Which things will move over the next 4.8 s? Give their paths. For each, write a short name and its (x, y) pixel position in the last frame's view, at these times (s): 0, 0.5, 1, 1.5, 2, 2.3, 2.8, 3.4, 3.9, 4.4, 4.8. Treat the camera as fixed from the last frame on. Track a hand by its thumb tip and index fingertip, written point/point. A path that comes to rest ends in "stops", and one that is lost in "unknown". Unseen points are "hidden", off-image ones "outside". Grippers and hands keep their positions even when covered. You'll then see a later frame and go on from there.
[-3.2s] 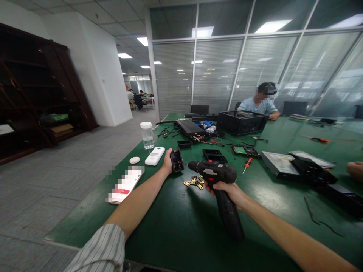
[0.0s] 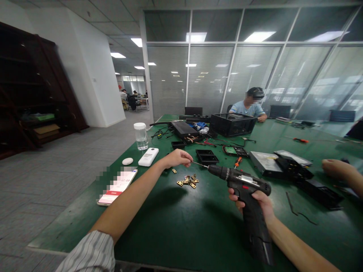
small black plastic device housing: (167, 168) (167, 168) (167, 168) (167, 168) (167, 168) (168, 165) (169, 161) (166, 148) stops
left hand: (192, 163)/(193, 162) (185, 178)/(186, 178) (192, 180)/(187, 175) (201, 186)/(194, 170) (202, 186)/(196, 168) (181, 160)/(180, 156) (175, 160)/(168, 161) (162, 140)/(168, 144) (155, 141)/(166, 142) (161, 135)/(168, 137) (157, 135)/(170, 138)
right hand: (253, 196)/(233, 189) (253, 194)/(235, 186) (252, 195)/(234, 187) (252, 194)/(235, 186) (252, 194)/(235, 185) (252, 194)/(234, 186) (250, 191)/(233, 185) (248, 189)/(230, 184) (259, 180)/(231, 183) (245, 190)/(227, 188) (250, 181)/(231, 184)

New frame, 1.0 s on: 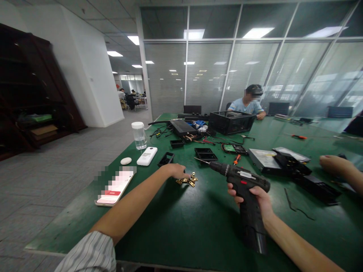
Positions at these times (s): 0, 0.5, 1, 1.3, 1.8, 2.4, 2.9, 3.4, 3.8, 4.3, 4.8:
black cordless drill: (244, 185) (244, 184) (245, 184) (244, 184) (242, 185) (240, 184) (239, 184) (237, 185) (241, 183) (231, 172) (209, 185)
small black plastic device housing: (166, 159) (166, 159) (166, 159) (166, 160) (167, 160) (164, 147) (162, 146) (165, 143) (164, 145) (166, 148) (167, 152)
left hand: (191, 178)/(186, 173) (200, 185)/(192, 169) (201, 184)/(195, 166) (180, 159)/(178, 155) (173, 158)/(167, 160) (161, 139)/(167, 143) (153, 140)/(164, 141) (159, 134)/(166, 136) (155, 134)/(168, 137) (156, 138)/(167, 141) (160, 142)/(167, 144)
right hand: (250, 192)/(233, 185) (251, 191)/(233, 184) (251, 191)/(233, 183) (251, 191)/(233, 184) (248, 188)/(231, 183) (246, 187)/(229, 182) (258, 177)/(230, 181) (243, 187)/(226, 185) (249, 179)/(229, 182) (221, 184)/(213, 174) (206, 200)/(200, 164)

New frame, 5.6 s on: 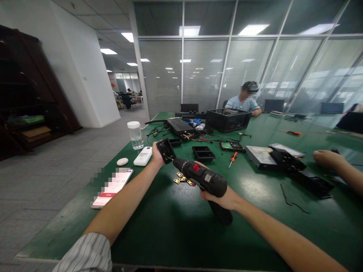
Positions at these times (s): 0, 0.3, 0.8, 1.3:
black cordless drill: (205, 181) (200, 177) (194, 173) (193, 172)
small black plastic device housing: (166, 151) (167, 154) (163, 160) (164, 159)
left hand: (157, 140)/(164, 142) (161, 146)/(165, 150) (156, 149)/(159, 154) (157, 150)/(159, 155)
right hand: (203, 197)/(195, 162) (196, 192)/(188, 174) (187, 185)/(185, 183) (190, 186)/(187, 184)

